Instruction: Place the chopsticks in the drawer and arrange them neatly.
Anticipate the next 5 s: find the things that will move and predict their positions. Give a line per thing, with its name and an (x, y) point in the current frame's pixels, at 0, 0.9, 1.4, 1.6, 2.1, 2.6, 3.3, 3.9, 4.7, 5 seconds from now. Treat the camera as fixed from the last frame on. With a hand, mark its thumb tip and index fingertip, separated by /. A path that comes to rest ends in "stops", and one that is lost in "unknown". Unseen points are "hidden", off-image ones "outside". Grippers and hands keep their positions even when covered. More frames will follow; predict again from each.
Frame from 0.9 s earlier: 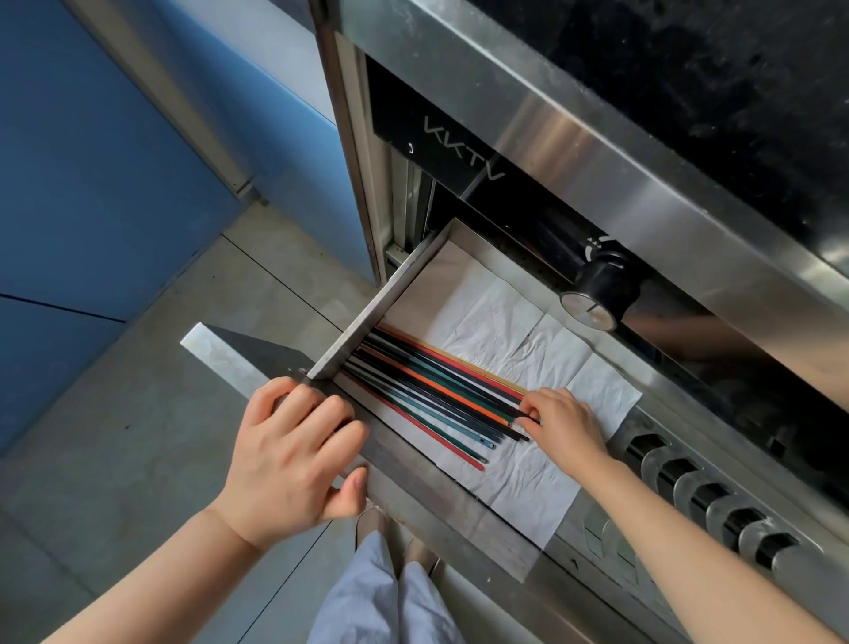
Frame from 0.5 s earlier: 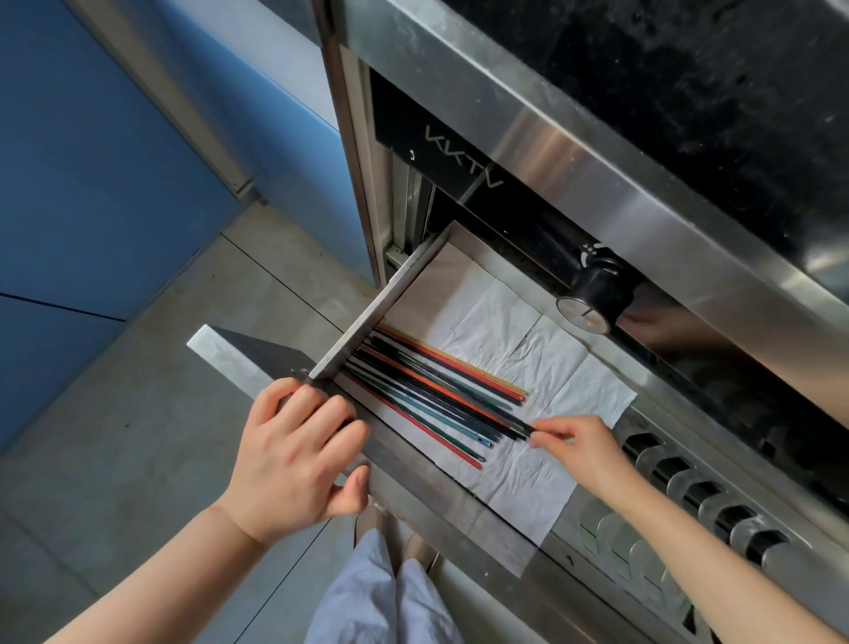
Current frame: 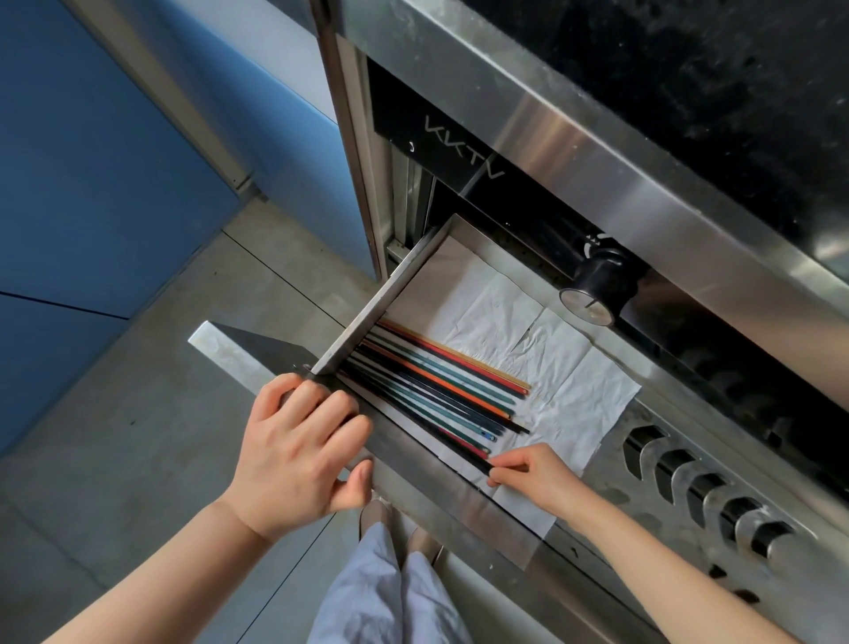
pair of black chopsticks: (418, 420) (418, 430) (423, 436) stops
pair of black chopsticks: (443, 389) (443, 389) (446, 391) (445, 391) (447, 387) (438, 428) (419, 416) (427, 418) (421, 419) (431, 418)
right hand: (491, 477)/(483, 480) (480, 467)/(478, 453) (514, 432)/(520, 422) (515, 430)/(521, 419) (527, 423)/(521, 410) (530, 484)/(525, 485) (492, 466)/(489, 467) (510, 467)/(511, 455) (512, 465)/(499, 449) (503, 415)/(501, 393)

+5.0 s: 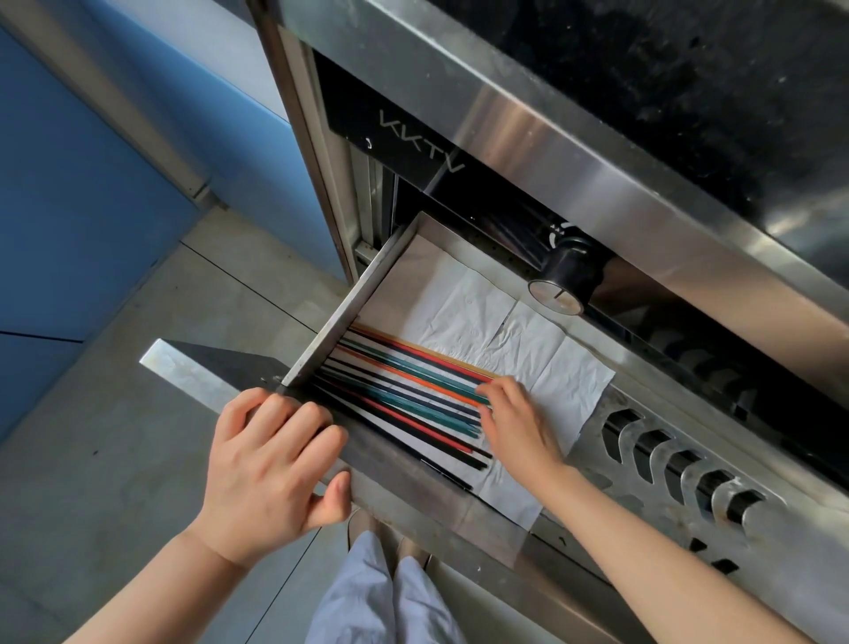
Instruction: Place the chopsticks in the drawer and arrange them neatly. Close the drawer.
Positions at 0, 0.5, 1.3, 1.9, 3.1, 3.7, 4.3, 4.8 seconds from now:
stainless steel drawer: (544, 449) (544, 449) (544, 449) (544, 449) (609, 496) (614, 464) (654, 425) (675, 397)
bunch of multicolored chopsticks: (413, 381) (411, 382) (412, 383) (435, 384) (435, 384) (435, 384) (435, 384) hidden
left hand: (342, 445)/(318, 435) (342, 445)/(318, 438) (340, 445)/(321, 435) (344, 456)/(319, 447) (383, 496)/(383, 486) (394, 441)/(406, 443) (468, 336)/(475, 343) (481, 289)/(464, 304)
right hand: (483, 411)/(480, 389) (484, 397)/(474, 364) (484, 394)/(471, 357) (504, 436)/(488, 409) (635, 641)/outside (668, 612)/(641, 586) (718, 484)/(690, 479) (775, 490)/(780, 423)

